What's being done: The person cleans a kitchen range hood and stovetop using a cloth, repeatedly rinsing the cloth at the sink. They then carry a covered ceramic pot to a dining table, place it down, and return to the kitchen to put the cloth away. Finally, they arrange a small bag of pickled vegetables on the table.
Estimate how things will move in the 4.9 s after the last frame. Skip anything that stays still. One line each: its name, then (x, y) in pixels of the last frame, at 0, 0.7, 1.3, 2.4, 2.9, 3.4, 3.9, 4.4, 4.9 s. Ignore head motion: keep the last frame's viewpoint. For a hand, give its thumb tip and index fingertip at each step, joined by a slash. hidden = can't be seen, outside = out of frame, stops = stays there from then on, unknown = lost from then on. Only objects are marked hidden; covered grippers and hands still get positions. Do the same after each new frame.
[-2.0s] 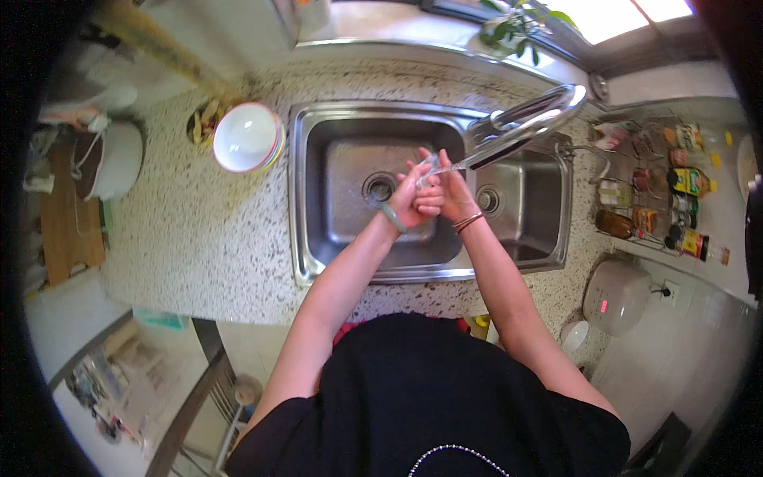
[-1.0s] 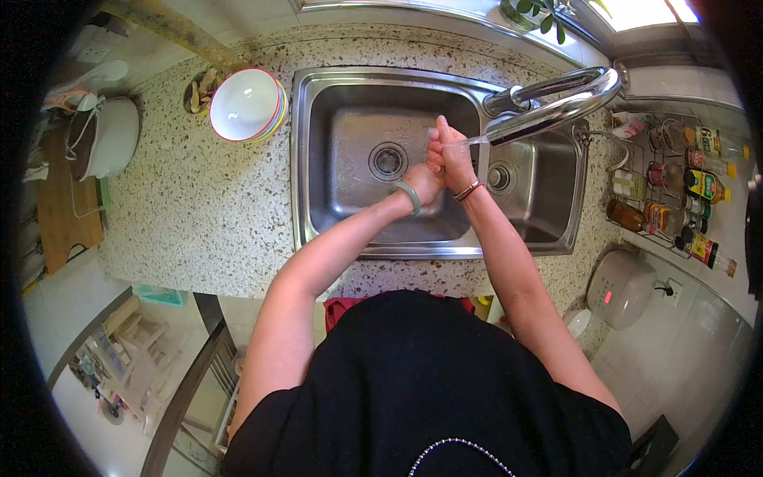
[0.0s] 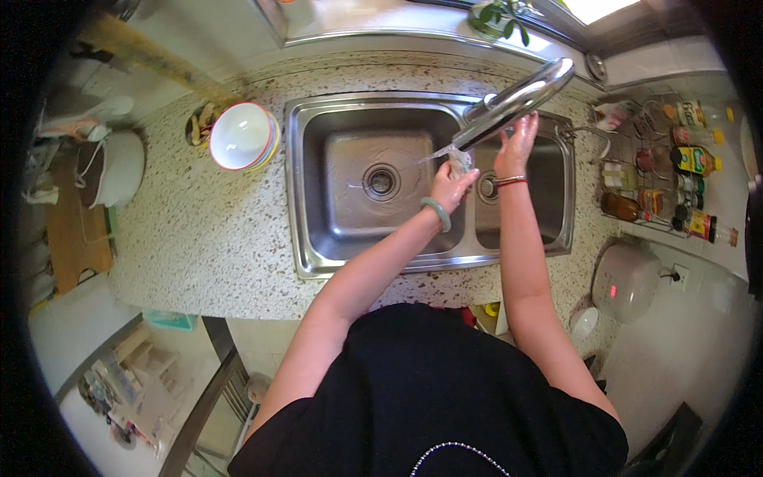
pale green dishcloth: (460, 161) (422, 178) (409, 202) (458, 244) (522, 370) (496, 392) (340, 354) (114, 204) (52, 213)
left hand: (476, 171)/(468, 168) (411, 180)/(408, 166) (383, 202)/(390, 188) (418, 208)/(436, 190) (514, 370)/(524, 372) (479, 399)/(494, 380) (309, 368)/(356, 328) (72, 238)/(75, 205) (33, 224)/(36, 202)
right hand: (524, 116)/(532, 112) (436, 170)/(436, 169) (373, 223)/(373, 215) (457, 253)/(460, 246) (510, 371)/(522, 368) (516, 397)/(510, 385) (322, 354)/(345, 348) (96, 197)/(106, 179) (37, 216)/(43, 190)

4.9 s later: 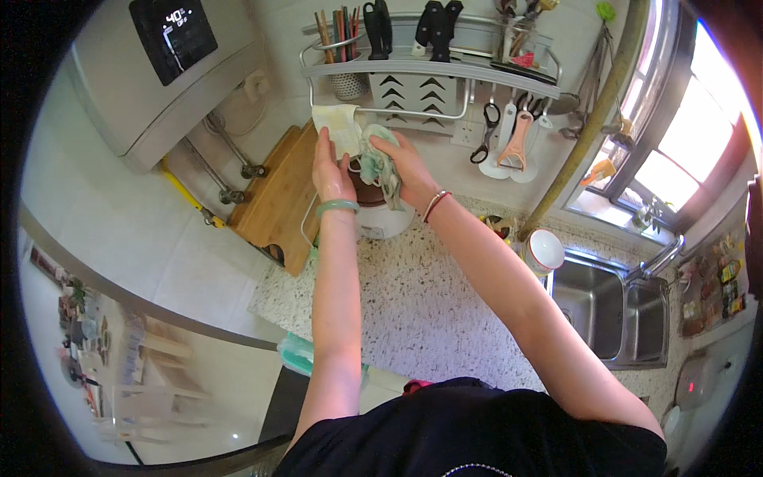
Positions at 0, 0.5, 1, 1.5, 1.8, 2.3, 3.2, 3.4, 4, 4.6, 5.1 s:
pale green dishcloth: (379, 161) (367, 147) (517, 215) (644, 397) outside hidden hidden hidden hidden hidden hidden
white and yellow cloth: (339, 126) (342, 131) (464, 201) (632, 372) outside hidden hidden hidden hidden hidden hidden
left hand: (323, 135)/(323, 128) (327, 120)/(325, 120) (449, 156)/(438, 155) (656, 348)/(653, 337) outside unknown
right hand: (375, 138)/(374, 133) (360, 127)/(358, 123) (523, 200)/(518, 184) (660, 389)/(663, 380) outside unknown

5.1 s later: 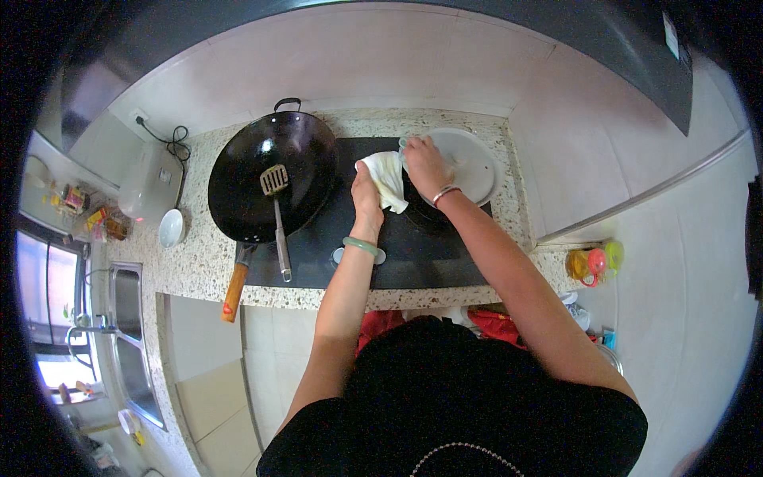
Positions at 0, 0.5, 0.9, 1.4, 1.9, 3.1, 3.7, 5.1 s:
pale green dishcloth: (407, 151) (408, 162) (405, 172) (507, 191) (501, 195) (492, 195) (509, 198) (240, 447)
white and yellow cloth: (386, 179) (383, 181) (380, 180) (401, 173) (402, 174) (399, 169) (395, 174) outside
white lidded ceramic pot: (457, 167) (457, 169) (455, 168) (448, 169) (448, 169) (447, 172) (454, 175) outside
left hand: (358, 161)/(379, 161) (355, 162)/(378, 163) (353, 161)/(375, 162) (384, 142)/(401, 147) (395, 150)/(401, 149) (388, 148)/(408, 146) (379, 151)/(408, 142) outside
right hand: (409, 156)/(408, 153) (415, 167)/(412, 164) (413, 180)/(411, 178) (518, 182)/(514, 183) (513, 179)/(512, 174) (510, 176)/(498, 173) (519, 182)/(506, 173) (225, 442)/(222, 447)

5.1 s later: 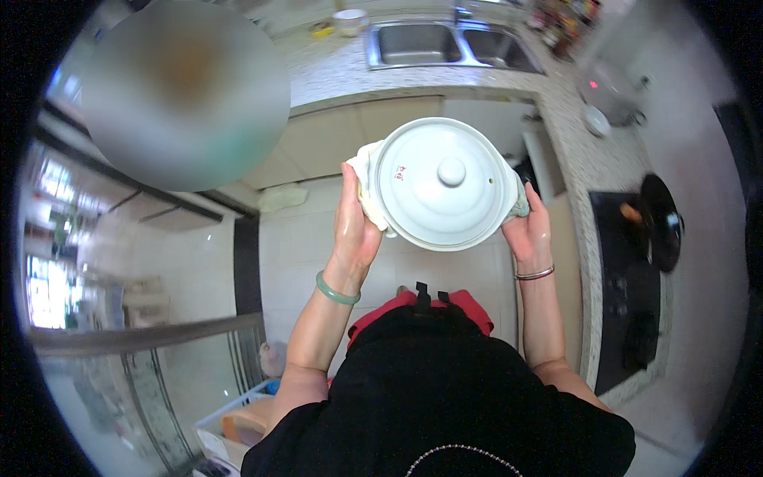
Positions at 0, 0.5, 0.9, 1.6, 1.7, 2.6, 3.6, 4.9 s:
pale green dishcloth: (519, 200) (293, 149) (185, 173) (128, 210) (125, 212) (90, 248) (91, 286) (97, 299)
white and yellow cloth: (367, 187) (200, 236) (152, 269) (112, 279) (110, 278) (87, 296) (93, 322) (99, 337)
white lidded ceramic pot: (442, 182) (231, 193) (158, 224) (113, 248) (110, 249) (84, 275) (88, 306) (94, 320)
left hand: (344, 167)/(377, 152) (181, 238)/(192, 212) (141, 276)/(143, 256) (106, 286)/(106, 272) (104, 285)/(105, 272) (84, 301)/(84, 293) (91, 325)/(92, 320) (97, 342)/(99, 340)
right hand: (528, 184)/(505, 172) (286, 132)/(273, 142) (179, 165)/(175, 176) (123, 206)/(122, 215) (119, 208)/(119, 217) (87, 246)/(87, 253) (88, 285)/(89, 290) (95, 298)/(96, 300)

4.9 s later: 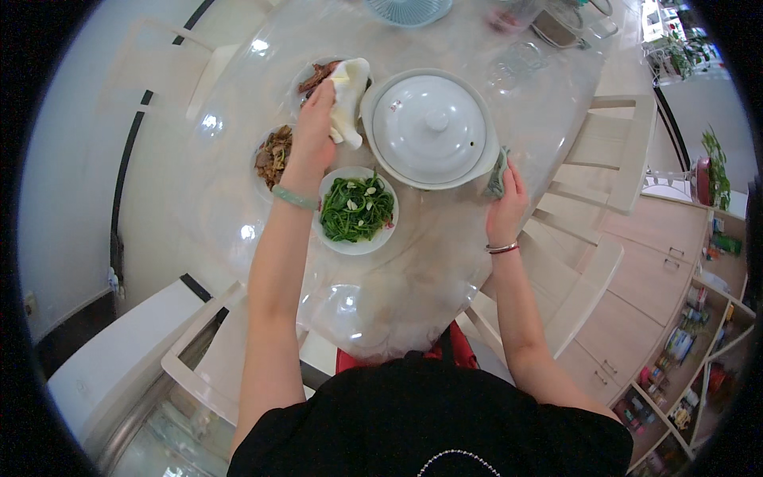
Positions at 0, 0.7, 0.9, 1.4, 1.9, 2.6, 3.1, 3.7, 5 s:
pale green dishcloth: (497, 174) (436, 195) (426, 202) (394, 243) (349, 308) (359, 376) (309, 455) outside outside
white and yellow cloth: (348, 100) (337, 256) (346, 253) (367, 285) (367, 335) (375, 380) (328, 456) outside outside
left hand: (325, 83)/(340, 79) (311, 245)/(319, 232) (318, 243)/(323, 228) (342, 283)/(343, 265) (352, 335)/(352, 318) (356, 383)/(358, 373) (326, 466)/(320, 456) outside outside
right hand: (505, 171)/(501, 157) (431, 216)/(429, 196) (423, 222)/(421, 203) (394, 261)/(389, 244) (358, 319)/(347, 309) (358, 375)/(355, 367) (300, 453)/(301, 451) outside outside

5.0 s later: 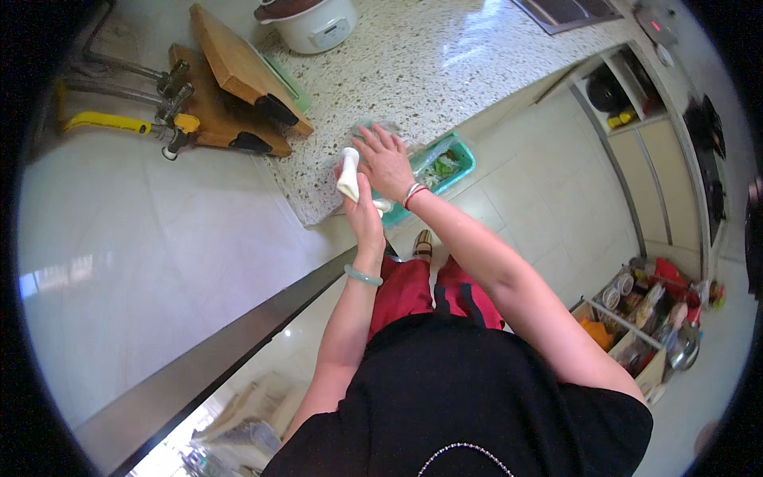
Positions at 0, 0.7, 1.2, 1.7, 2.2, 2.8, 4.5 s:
pale green dishcloth: (376, 132) (467, 62) (512, 15) (512, 15) (512, 15) (512, 15) hidden
white and yellow cloth: (351, 176) (489, 51) outside outside outside outside outside
left hand: (360, 177)/(350, 165) (473, 77)/(467, 77) (468, 15)/(471, 16) outside outside outside (417, 424)/(365, 399)
right hand: (363, 166)/(358, 141) (472, 95)/(459, 79) (490, 21)/(482, 17) outside outside outside (333, 264)/(325, 324)

